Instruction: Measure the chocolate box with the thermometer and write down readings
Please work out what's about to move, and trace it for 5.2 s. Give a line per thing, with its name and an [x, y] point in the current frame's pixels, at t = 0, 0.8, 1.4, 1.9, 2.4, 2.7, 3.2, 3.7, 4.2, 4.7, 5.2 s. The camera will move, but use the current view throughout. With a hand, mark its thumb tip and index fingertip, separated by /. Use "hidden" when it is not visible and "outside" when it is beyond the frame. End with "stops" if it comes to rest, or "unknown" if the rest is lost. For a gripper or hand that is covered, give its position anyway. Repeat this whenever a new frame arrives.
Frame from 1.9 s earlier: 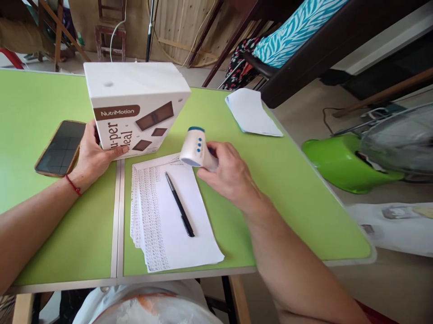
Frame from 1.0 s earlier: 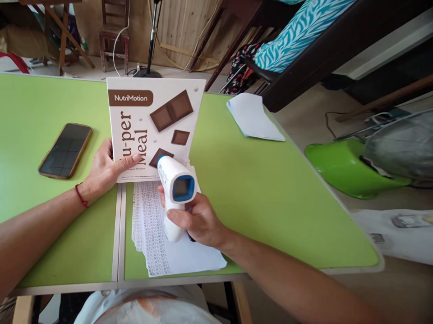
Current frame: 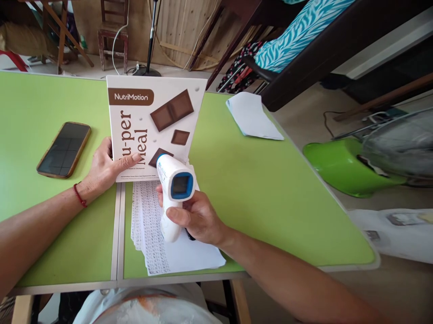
white NutriMotion chocolate box: [154, 128] [151, 124] [134, 113] [138, 110] stops
white and blue infrared thermometer: [175, 191] [179, 192] [198, 162] [202, 168] stops
black pen: [191, 236] [191, 236] [191, 236] [191, 236] [198, 189] [227, 187] [209, 194] stops
left hand: [141, 157]/[132, 143] [141, 158]/[128, 141] [129, 145]/[112, 117] [134, 164]/[126, 141] [166, 238]/[156, 213] [162, 243]/[153, 213] stops
right hand: [165, 212]/[164, 205] [170, 218]/[169, 202] [199, 174]/[196, 162] [181, 191]/[186, 189] [194, 187]/[191, 165] [191, 178]/[178, 178] [174, 188]/[179, 195] stops

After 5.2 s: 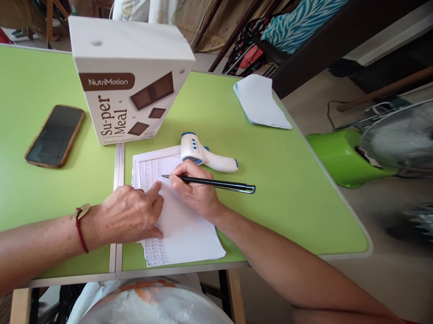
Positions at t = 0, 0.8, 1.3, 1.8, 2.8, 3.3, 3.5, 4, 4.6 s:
white NutriMotion chocolate box: [130, 81] [130, 81] [130, 81] [130, 81] [130, 81] [134, 85] [135, 87] [158, 113] [157, 111]
white and blue infrared thermometer: [204, 155] [204, 155] [204, 155] [204, 155] [195, 150] [218, 132] [220, 163] [182, 176] [183, 178]
black pen: [209, 182] [212, 181] [213, 182] [191, 190] [187, 190] stops
left hand: [158, 234]/[150, 204] [158, 233]/[149, 204] [157, 232]/[149, 204] [158, 232]/[148, 204] [140, 162]/[117, 139] unknown
right hand: [173, 175]/[177, 183] [175, 175]/[179, 182] [175, 175]/[180, 184] [195, 170]/[175, 170] [209, 163]/[202, 141] [196, 162]/[203, 147] [205, 188]/[191, 192] [175, 196]/[171, 194] [171, 199]/[165, 196]

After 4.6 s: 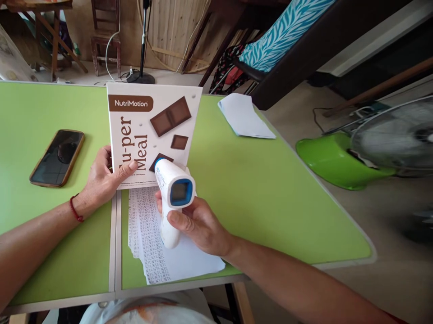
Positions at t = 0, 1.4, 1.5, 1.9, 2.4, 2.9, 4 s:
white NutriMotion chocolate box: [152, 134] [141, 119] [136, 117] [128, 117] [140, 115] stops
white and blue infrared thermometer: [174, 196] [198, 171] [208, 159] [193, 160] [197, 169] stops
black pen: [186, 204] [186, 204] [186, 204] [186, 204] [186, 204] [196, 185] [202, 199]
left hand: [139, 164]/[128, 151] [130, 156]/[116, 140] [127, 154]/[111, 137] [121, 149]/[110, 134] unknown
right hand: [168, 214]/[164, 210] [190, 186]/[185, 182] [194, 174]/[191, 169] [195, 172]/[194, 160] [188, 184]/[186, 179] [188, 186]/[193, 170] [166, 193]/[169, 198]

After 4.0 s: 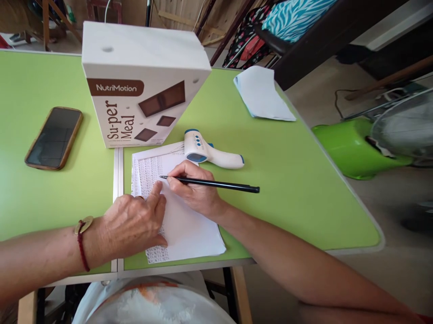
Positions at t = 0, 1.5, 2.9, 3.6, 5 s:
white and blue infrared thermometer: [208, 152] [208, 152] [208, 152] [208, 152] [211, 133]
black pen: [210, 184] [210, 183] [214, 182] [213, 193] [196, 191]
right hand: [170, 178]/[173, 183] [171, 178]/[174, 183] [175, 175]/[178, 182] [186, 169]/[176, 168] [215, 155]/[218, 136]

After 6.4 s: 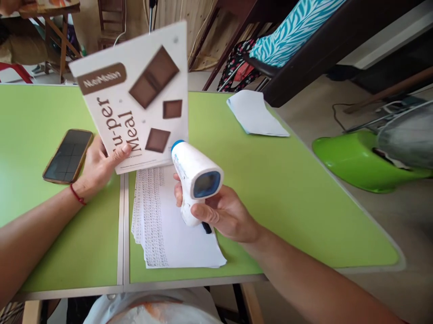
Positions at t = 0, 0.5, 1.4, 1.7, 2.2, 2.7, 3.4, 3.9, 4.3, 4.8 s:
white NutriMotion chocolate box: [137, 102] [158, 128] [161, 129] [160, 129] [146, 117] [140, 116] stops
white and blue infrared thermometer: [194, 178] [180, 185] [180, 187] [180, 187] [211, 150] [200, 158] [207, 162] stops
black pen: [206, 226] [206, 226] [206, 226] [206, 226] [206, 226] [206, 226] [207, 185] [234, 189] [212, 189] [209, 188]
left hand: [131, 148]/[126, 134] [145, 159]/[134, 147] [146, 162]/[135, 147] [146, 161]/[135, 147] [139, 155]/[119, 133] unknown
right hand: [192, 210]/[182, 199] [176, 207]/[171, 201] [176, 208]/[170, 202] [178, 211]/[171, 198] [201, 172]/[199, 158] [202, 169]/[203, 156] [204, 177]/[186, 165] [202, 173]/[189, 174] [176, 186]/[177, 185] [177, 183]/[177, 189]

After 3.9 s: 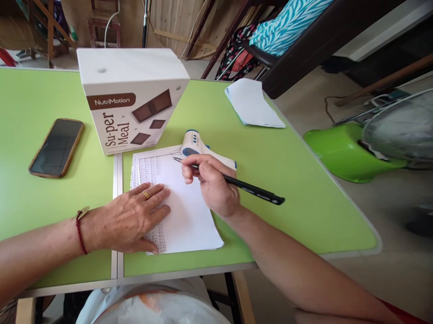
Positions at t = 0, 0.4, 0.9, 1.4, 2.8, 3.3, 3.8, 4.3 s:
black pen: [230, 180] [207, 180] [205, 180] [202, 181] [205, 179] stops
right hand: [198, 164]/[184, 166] [171, 179]/[172, 177] [171, 175]/[172, 182] [169, 176]/[170, 182] [172, 175]/[173, 181] stops

